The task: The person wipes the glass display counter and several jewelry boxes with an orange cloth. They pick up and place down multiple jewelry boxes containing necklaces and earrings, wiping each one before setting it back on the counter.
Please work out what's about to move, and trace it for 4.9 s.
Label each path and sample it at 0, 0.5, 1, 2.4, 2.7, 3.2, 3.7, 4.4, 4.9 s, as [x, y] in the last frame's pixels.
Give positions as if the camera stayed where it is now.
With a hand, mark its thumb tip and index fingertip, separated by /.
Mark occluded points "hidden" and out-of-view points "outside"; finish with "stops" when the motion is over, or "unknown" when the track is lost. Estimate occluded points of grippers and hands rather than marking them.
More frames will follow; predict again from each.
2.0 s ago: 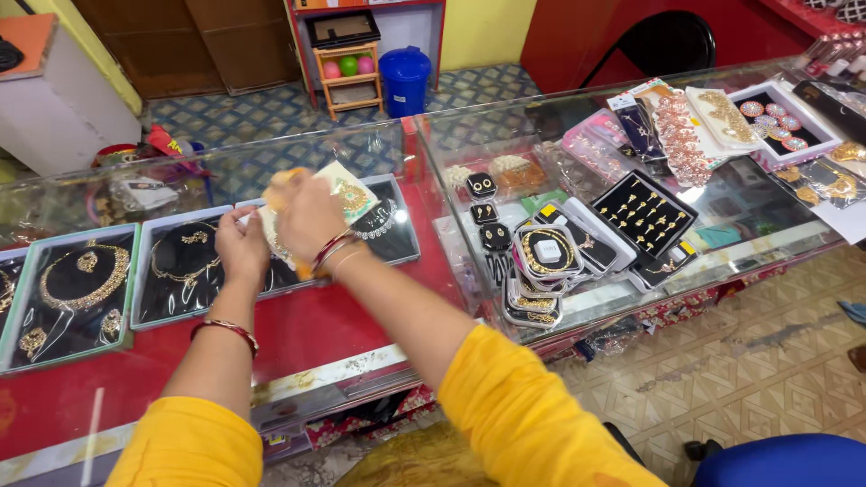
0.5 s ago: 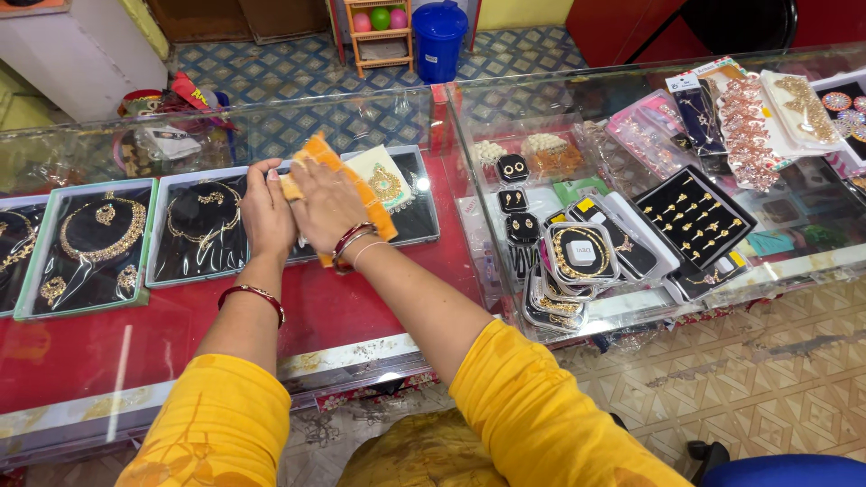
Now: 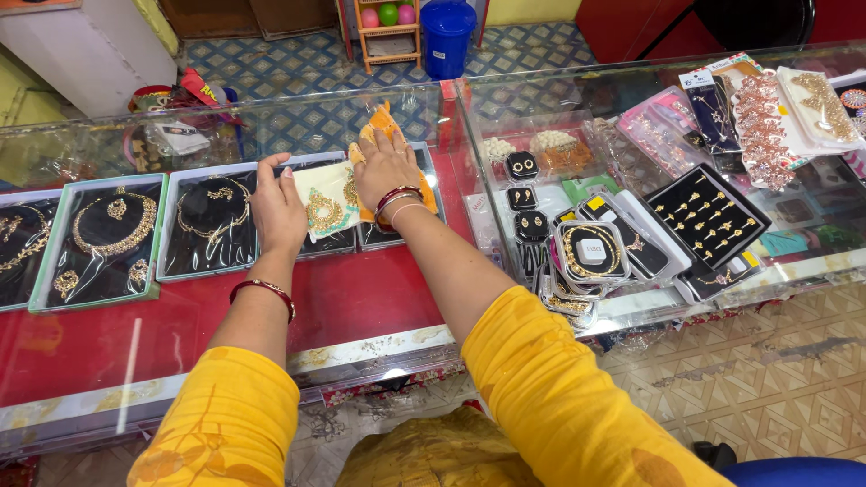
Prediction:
orange cloth: [392, 162] [337, 191] [359, 222] [410, 186] [433, 190] [417, 199] [417, 220] [450, 183] [316, 206]
white packet of gold earrings: [338, 195] [367, 184] [359, 185] [338, 193] [345, 188] [342, 159] [332, 151] [340, 192] [349, 184]
left hand: [286, 169]/[285, 158] [278, 172]/[281, 154] [274, 174]/[274, 154] [276, 171]/[278, 154] [279, 169]/[280, 156] [304, 164]/[298, 142] [303, 163]/[300, 136] [274, 242]/[305, 185] [296, 220]/[288, 194]
right hand: [359, 165]/[362, 138] [301, 199]/[293, 163] [341, 252]/[303, 214] [379, 186]/[388, 150] [403, 199]/[413, 161] [397, 191]/[422, 132] [373, 161]/[377, 131] [428, 157]/[419, 127] [278, 215]/[273, 182]

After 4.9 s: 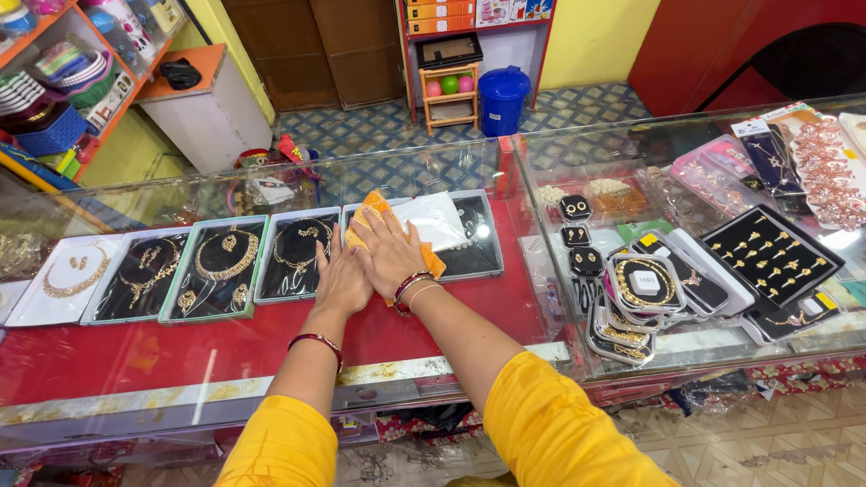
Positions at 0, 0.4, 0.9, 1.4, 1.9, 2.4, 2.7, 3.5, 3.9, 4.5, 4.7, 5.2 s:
orange cloth: [391, 241] [432, 219] [389, 238] [410, 225] [452, 209] [386, 233] [400, 228] [460, 206] [394, 235] [451, 211] [462, 211] [536, 236]
white packet of gold earrings: [417, 226] [397, 231] [416, 227] [416, 226] [398, 231] [414, 225] [418, 222] [406, 228] [413, 223] [399, 233] [403, 231] [414, 231]
left hand: [371, 256]/[365, 234] [381, 251]/[363, 219] [375, 264]/[362, 236] [377, 255]/[360, 220] [381, 251]/[361, 219] [372, 268]/[361, 236] [375, 255]/[360, 230] [379, 250]/[356, 217] [369, 257]/[359, 232] [379, 250]/[358, 218] [380, 250]/[360, 218] [406, 271]/[360, 217]
right hand: [359, 249]/[356, 222] [404, 227]/[405, 198] [360, 251]/[354, 226] [378, 237]/[375, 211] [426, 208]/[431, 188] [366, 242]/[357, 213] [373, 251]/[362, 218] [448, 211]/[444, 187] [368, 254]/[361, 222] [426, 214]/[431, 187] [440, 213]/[446, 188] [491, 212]/[496, 178]

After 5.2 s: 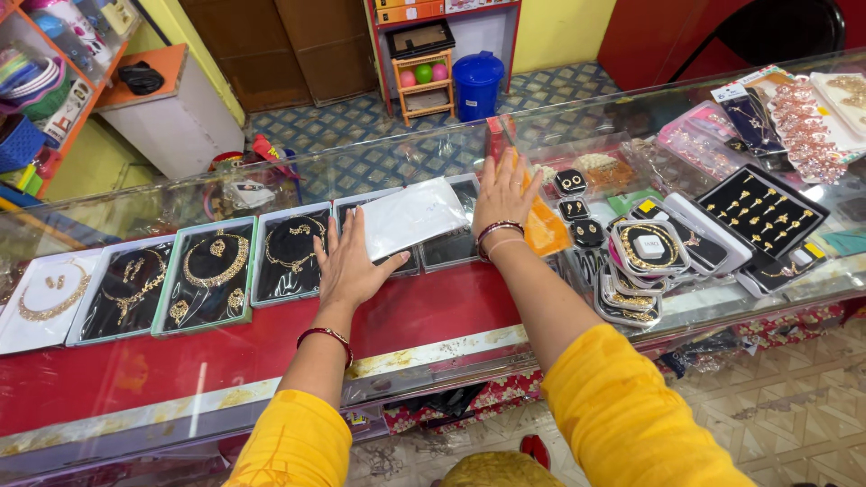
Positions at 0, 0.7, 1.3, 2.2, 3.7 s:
white packet of gold earrings: [411, 218] [371, 217] [208, 284] outside outside
left hand: [408, 258]/[355, 208] [348, 237]/[326, 217] [175, 289]/[125, 297] outside outside
right hand: [485, 193]/[487, 158] [416, 229]/[410, 203] [253, 258]/[251, 242] outside outside/[14, 404]

